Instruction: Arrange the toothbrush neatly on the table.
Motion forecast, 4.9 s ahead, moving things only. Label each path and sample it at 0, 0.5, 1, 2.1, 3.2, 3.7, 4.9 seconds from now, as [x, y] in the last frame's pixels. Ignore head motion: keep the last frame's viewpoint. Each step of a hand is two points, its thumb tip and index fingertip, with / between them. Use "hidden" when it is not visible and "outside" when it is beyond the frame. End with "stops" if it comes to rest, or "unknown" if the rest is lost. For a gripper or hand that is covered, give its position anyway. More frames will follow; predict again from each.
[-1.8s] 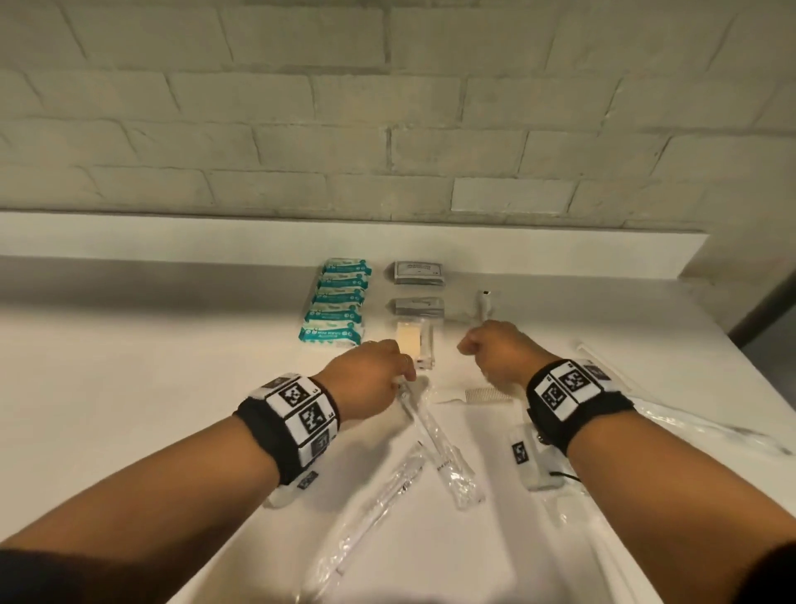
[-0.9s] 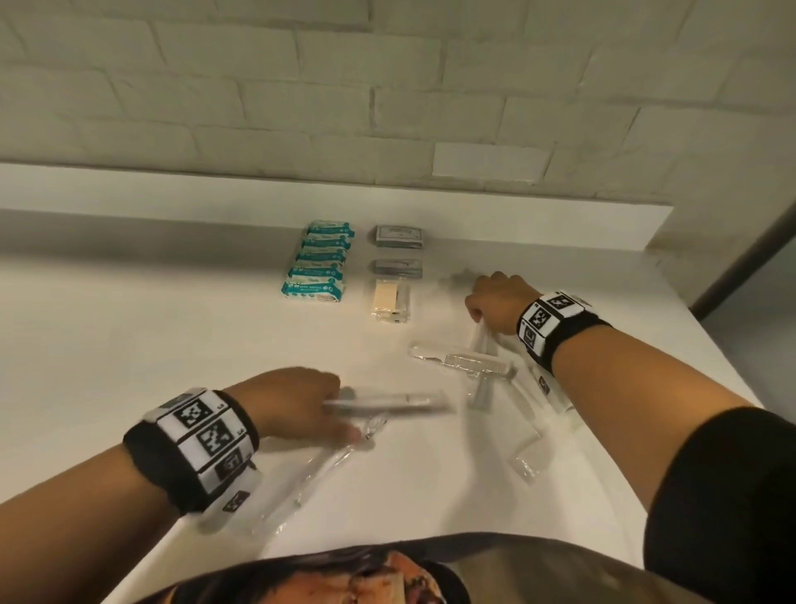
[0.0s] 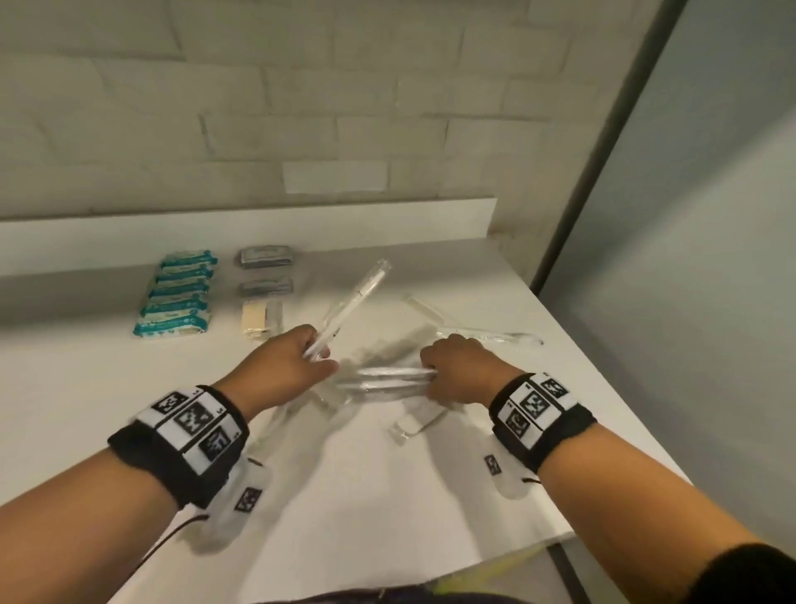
wrapped white toothbrush: [348, 309] [440, 273] [487, 331] [345, 271] [357, 276] [337, 264] [334, 264]
wrapped white toothbrush: [284, 417] hidden hidden [401, 307] [408, 287] [346, 259] [343, 265]
wrapped white toothbrush: [392, 377] [477, 332] [453, 275] [427, 260] stops
wrapped white toothbrush: [490, 336] [485, 320] [473, 253] [451, 192] stops
wrapped white toothbrush: [427, 310] hidden hidden hidden hidden hidden [360, 266]
left hand: [337, 361]/[325, 359] [420, 312]/[408, 310] [447, 348]/[449, 341] [335, 307]/[348, 292] [350, 313]/[354, 299] [343, 307]/[338, 286] [346, 308]/[346, 280]
right hand: [430, 386]/[431, 377] [507, 344]/[509, 334] [480, 297]/[482, 289] [402, 292]/[382, 297] [427, 294]/[402, 281] [350, 280]/[342, 260] [375, 297]/[371, 290]

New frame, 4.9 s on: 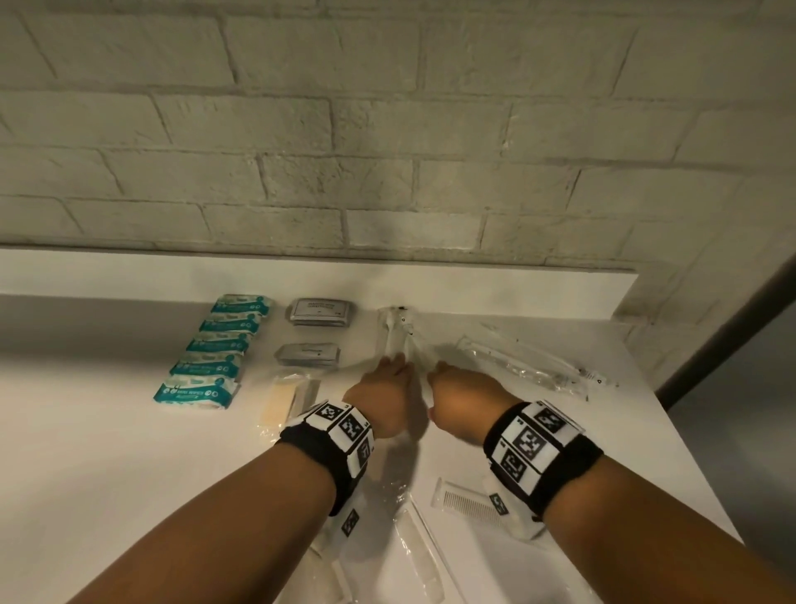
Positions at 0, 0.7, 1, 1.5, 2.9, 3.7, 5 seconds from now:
wrapped white toothbrush: [519, 367] [519, 367] [480, 349] [468, 349] [443, 351] stops
wrapped white toothbrush: [550, 356] [550, 356] [550, 356] [550, 356] [488, 353] [483, 359] [461, 349]
wrapped white comb: [420, 552] [420, 552] [420, 552] [420, 552] [420, 552] [420, 552] [447, 545]
wrapped white comb: [475, 503] [475, 503] [475, 503] [475, 503] [475, 503] [475, 503] [513, 553]
left hand: [395, 404]/[404, 362] [405, 395]/[409, 356] [426, 415]/[433, 365] [432, 411]/[432, 370] [453, 412]/[459, 386] [450, 414]/[449, 401] [427, 561]/[439, 530]
right hand: [434, 401]/[432, 384] [438, 374]/[435, 368] [501, 356]/[500, 351] [478, 353]/[464, 331] [530, 348]/[495, 329] [496, 381]/[487, 351] [518, 556]/[525, 521]

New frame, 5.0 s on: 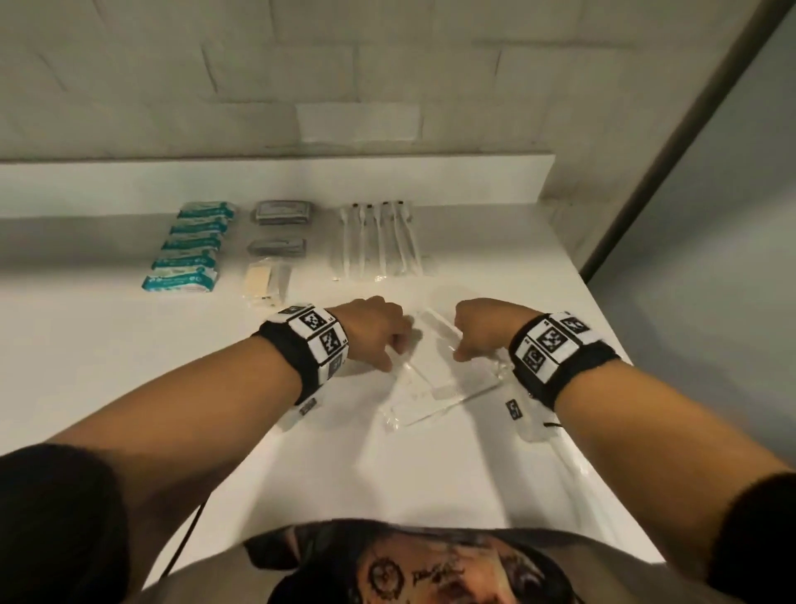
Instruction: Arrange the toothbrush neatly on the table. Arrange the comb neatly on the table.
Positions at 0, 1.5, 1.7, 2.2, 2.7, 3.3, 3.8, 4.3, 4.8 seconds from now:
wrapped white comb: hidden [303, 384] [318, 377] [493, 312] [531, 245] [500, 265] [462, 229] [457, 223] hidden
wrapped white comb: [408, 367] [345, 359] [356, 353] [496, 307] [534, 248] [519, 268] [489, 250] [486, 242] [509, 230]
wrapped white comb: [448, 331] [519, 386] [516, 384] [513, 376] [513, 376] [513, 376] [513, 376] [513, 376] [525, 354]
left hand: [391, 366]/[399, 348] [302, 390]/[311, 357] [316, 387]/[319, 356] [479, 313]/[472, 302] [503, 237]/[483, 225] [483, 276]/[482, 261] [470, 264]/[452, 249] [468, 260]/[455, 244] [471, 259]/[456, 243]
right hand: [458, 356]/[464, 337] [507, 427]/[542, 412] [511, 431]/[537, 405] [509, 316]/[514, 271] [549, 265]/[546, 266] [522, 281]/[511, 253] [488, 269]/[480, 242] [482, 251]/[478, 231] [497, 321]/[490, 298]

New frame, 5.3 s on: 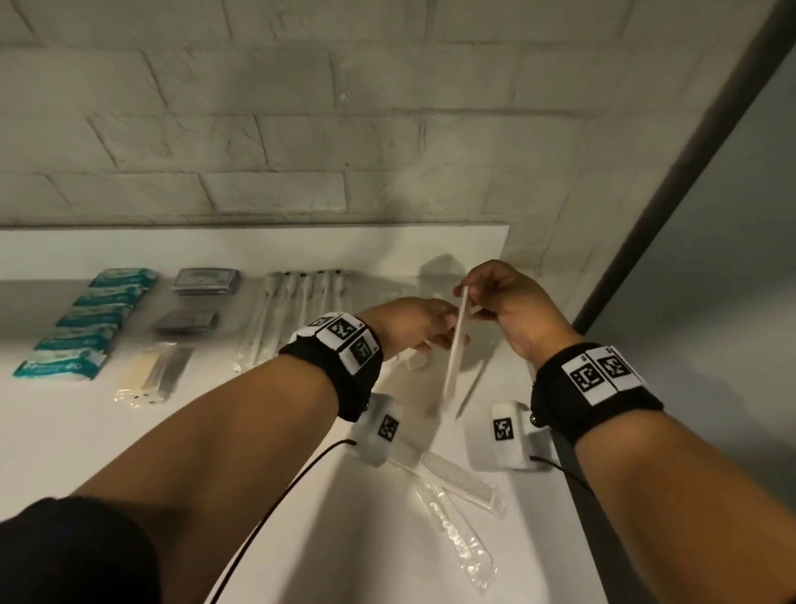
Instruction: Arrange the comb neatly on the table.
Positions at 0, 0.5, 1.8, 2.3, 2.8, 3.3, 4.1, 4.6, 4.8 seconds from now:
wrapped white comb: [458, 342] [465, 349] [445, 327] stops
wrapped white comb: [450, 478] [450, 478] [438, 419] [516, 316] [478, 340] [484, 338] [481, 316] stops
wrapped white comb: [455, 533] [455, 533] [455, 533] [455, 533] [455, 533] [455, 533] [455, 461] [494, 367] [503, 331]
left hand: [453, 322]/[466, 327] [434, 316]/[429, 318] [418, 357]/[413, 335] [423, 358]/[418, 321] [431, 338]/[428, 307] [451, 354]/[447, 318] [436, 340]/[443, 323] [436, 332]/[446, 330] [440, 331]/[448, 323]
right hand: [471, 297]/[467, 289] [449, 330]/[460, 310] [415, 416]/[402, 388] [499, 299]/[504, 296] [476, 348]/[482, 336] [471, 335]/[462, 340] [439, 432]/[445, 424] [470, 352]/[480, 347] [504, 318]/[502, 301]

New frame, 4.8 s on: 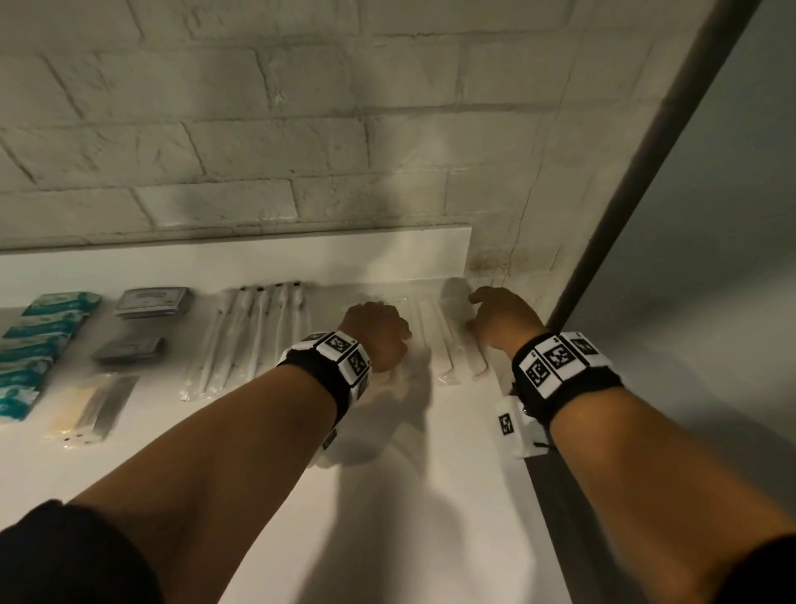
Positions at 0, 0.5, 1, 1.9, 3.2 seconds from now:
wrapped white comb: [469, 340] [469, 337] [465, 333] [443, 350] [462, 320]
left hand: [404, 342]/[414, 332] [445, 362]/[438, 328] [448, 364]/[439, 326] [405, 351]/[401, 325] [347, 352]/[348, 342]
right hand: [470, 325]/[469, 306] [472, 352]/[467, 344] [474, 356]/[462, 333] [443, 351]/[432, 336] [393, 361]/[388, 349]

